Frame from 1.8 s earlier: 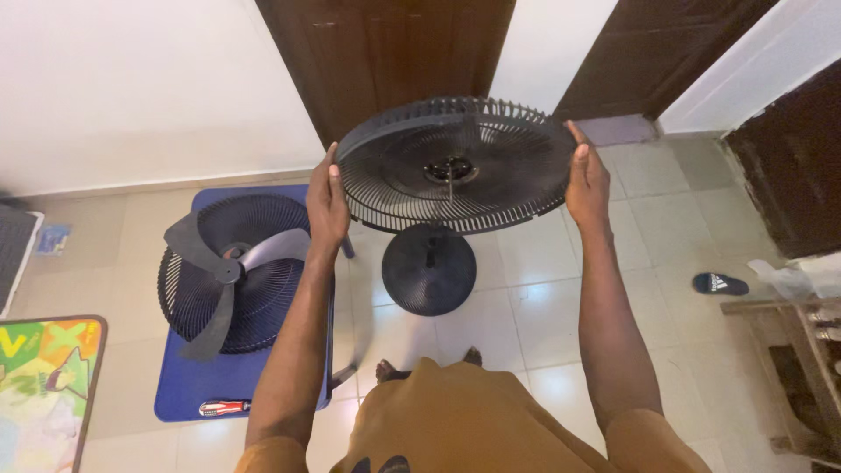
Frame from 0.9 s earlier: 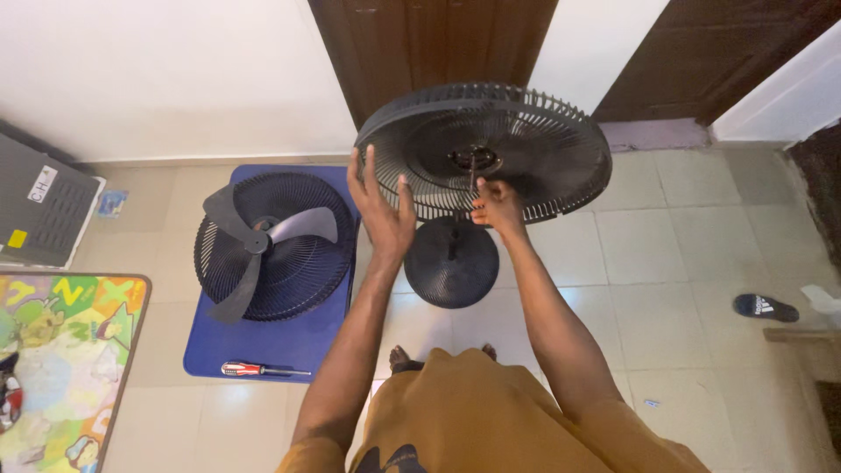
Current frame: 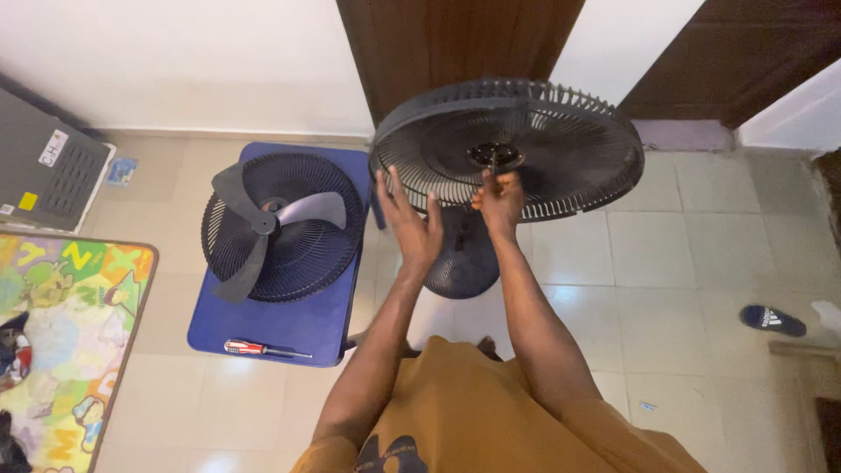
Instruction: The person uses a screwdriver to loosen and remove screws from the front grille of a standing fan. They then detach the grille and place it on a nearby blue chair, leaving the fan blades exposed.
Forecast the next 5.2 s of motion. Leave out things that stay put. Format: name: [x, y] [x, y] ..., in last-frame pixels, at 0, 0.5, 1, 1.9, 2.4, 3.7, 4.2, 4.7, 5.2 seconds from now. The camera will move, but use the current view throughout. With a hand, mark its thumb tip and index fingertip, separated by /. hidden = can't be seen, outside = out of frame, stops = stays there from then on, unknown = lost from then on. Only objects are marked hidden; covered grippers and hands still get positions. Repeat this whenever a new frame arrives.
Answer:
left hand: [431, 193]/[390, 167] [477, 183]/[483, 169] [467, 184]/[463, 167] [468, 186]/[464, 162] [460, 180]/[478, 175] [465, 179]/[476, 165] [464, 187]/[470, 171] [284, 323]/[292, 311] [202, 390]/[225, 375]
right hand: [487, 169]/[490, 179] [491, 185]/[485, 168] [488, 188]/[482, 172] [486, 189]/[484, 170] [480, 186]/[492, 178] [480, 183]/[485, 171] [498, 190]/[485, 184] [370, 247]/[369, 255] [250, 331]/[264, 336]

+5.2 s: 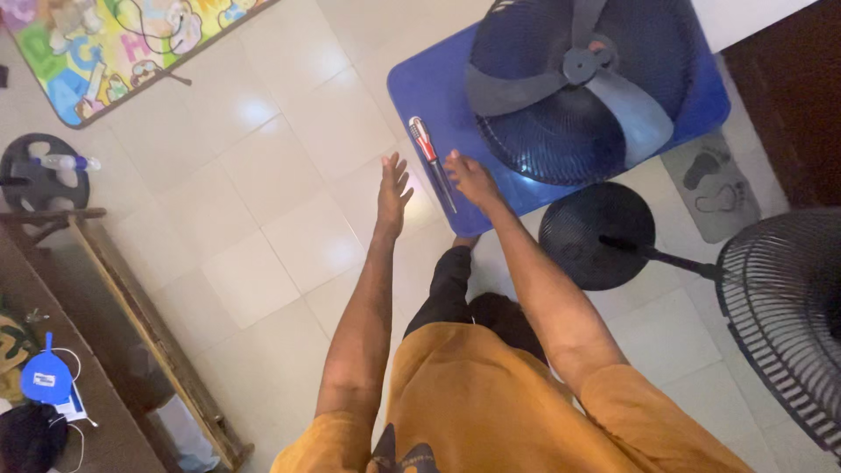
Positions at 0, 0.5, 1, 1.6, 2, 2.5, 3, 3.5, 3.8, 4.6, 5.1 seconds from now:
screwdriver with stars-and-stripes handle: [430, 154] [430, 149] [452, 134] [595, 288] [704, 421] outside outside [781, 462] [782, 460] [774, 451] [784, 451]
left hand: [383, 166]/[396, 157] [397, 132]/[409, 138] [431, 131]/[449, 139] [580, 237]/[558, 192] outside [838, 470]/[784, 468] [813, 408]/[794, 407] outside/[811, 391] outside/[816, 377] [837, 394]/[809, 372] [832, 385]/[802, 362]
right hand: [455, 154]/[448, 159] [440, 125]/[437, 134] [442, 144]/[449, 136] [624, 310]/[624, 288] [688, 440]/[693, 415] outside/[689, 460] outside/[749, 455] [779, 467]/[758, 445] [776, 464]/[761, 443] [781, 464]/[770, 429] [785, 463]/[770, 429]

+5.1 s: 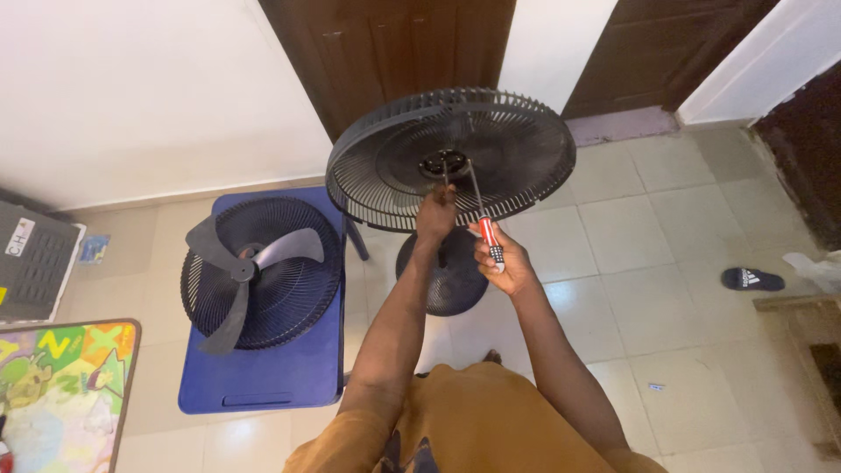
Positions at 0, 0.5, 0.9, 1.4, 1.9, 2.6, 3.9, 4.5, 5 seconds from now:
left hand: [451, 187]/[448, 194] [468, 236]/[474, 238] [489, 218]/[480, 233] [487, 221]/[486, 230] [485, 226]/[488, 239] [488, 227]/[485, 232] [487, 224]/[482, 235] [483, 221]/[481, 238] [480, 223]/[484, 238]
right hand: [497, 225]/[472, 228] [485, 222]/[487, 224] [493, 233]/[488, 217] [491, 250]/[491, 254] [501, 243]/[488, 249] [496, 245]/[490, 243] [491, 245]/[492, 237] [503, 242]/[491, 237] [500, 244]/[483, 244]

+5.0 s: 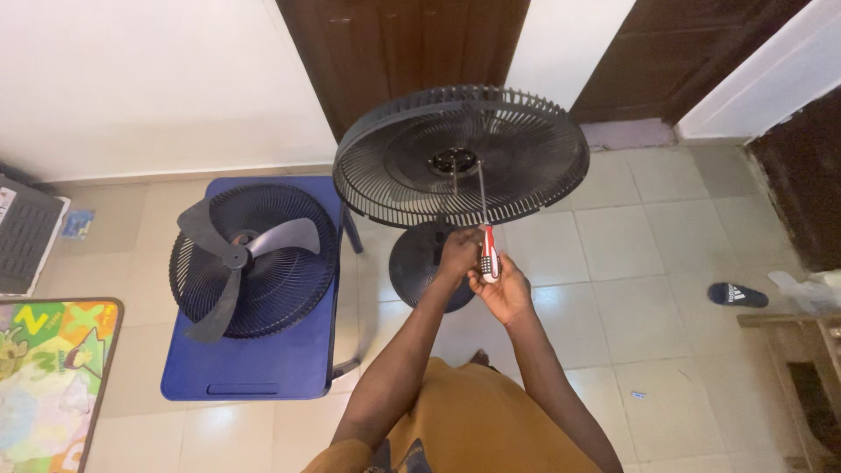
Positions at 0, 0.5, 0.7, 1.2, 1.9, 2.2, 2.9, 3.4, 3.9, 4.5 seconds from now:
screwdriver with stars-and-stripes handle: [488, 235] [486, 235] [485, 234] [483, 235] [490, 235] [491, 236] [483, 248] [484, 287] [493, 305] [462, 300]
small metal screw: hidden hidden hidden hidden hidden hidden [475, 172] [475, 216] [486, 272] [400, 293]
left hand: [484, 228]/[487, 243] [479, 227]/[486, 234] [487, 229]/[481, 236] [486, 235]/[486, 235] [487, 231]/[490, 229] [486, 230]/[489, 228] [481, 240]/[482, 234] [463, 227]/[472, 215] [484, 280]/[483, 269] [399, 303]/[401, 291]
right hand: [503, 251]/[485, 250] [492, 251]/[487, 248] [492, 252]/[491, 246] [498, 250]/[486, 252] [499, 245]/[495, 244] [497, 244]/[493, 241] [490, 264]/[485, 253] [493, 304]/[485, 287] [500, 319]/[491, 299] [473, 313]/[459, 294]

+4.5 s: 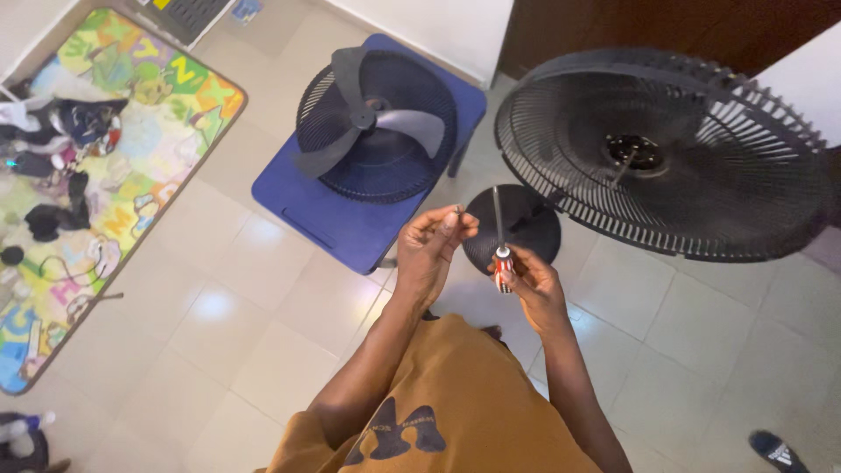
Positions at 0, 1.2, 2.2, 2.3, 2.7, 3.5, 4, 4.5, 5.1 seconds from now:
screwdriver with stars-and-stripes handle: [503, 255] [377, 243] [482, 316] [492, 327] [523, 362] [526, 341] [498, 323] [533, 326] [590, 370]
small metal screw: [459, 210] [331, 269] hidden hidden hidden hidden hidden hidden hidden
left hand: [453, 218]/[460, 209] [314, 263]/[331, 256] [385, 242]/[408, 254] [407, 242]/[428, 257] [477, 262]/[495, 281] [505, 314]/[503, 318] [485, 312]/[481, 309] [528, 309]/[529, 310] [583, 347]/[589, 348]
right hand: [505, 273]/[503, 249] [368, 240]/[374, 237] [472, 316]/[480, 315] [480, 323]/[488, 324] [513, 356]/[517, 360] [524, 335]/[525, 337] [497, 320]/[497, 317] [532, 316]/[529, 315] [578, 354]/[577, 350]

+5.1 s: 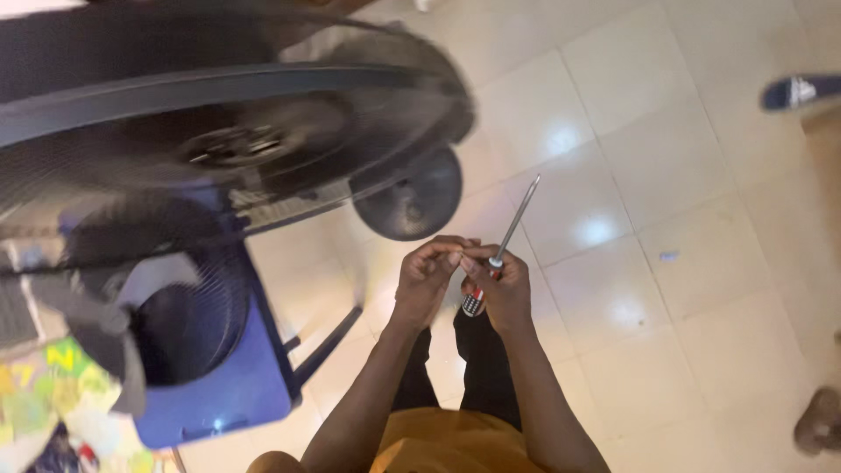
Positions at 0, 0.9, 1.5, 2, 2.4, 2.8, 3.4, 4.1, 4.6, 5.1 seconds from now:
screwdriver with stars-and-stripes handle: [494, 264] [275, 351] [270, 337] [269, 335] [267, 334] [265, 338] [258, 349] [258, 347] [298, 343] [390, 287]
small metal screw: hidden hidden hidden hidden hidden hidden hidden [266, 381] [305, 392] [314, 331]
left hand: [455, 259]/[464, 252] [275, 366]/[278, 362] [264, 355]/[265, 350] [263, 354]/[264, 350] [247, 350]/[241, 350] [267, 346]/[267, 346] [264, 360]/[268, 358] [257, 369]/[256, 368] [299, 372]/[312, 380] [321, 318]/[330, 315]
right hand: [466, 263]/[466, 257] [271, 361]/[277, 357] [267, 349]/[270, 341] [268, 346]/[268, 338] [266, 342]/[261, 332] [263, 343]/[258, 340] [254, 353]/[258, 346] [257, 353]/[253, 343] [296, 353]/[295, 340] [387, 302]/[392, 276]

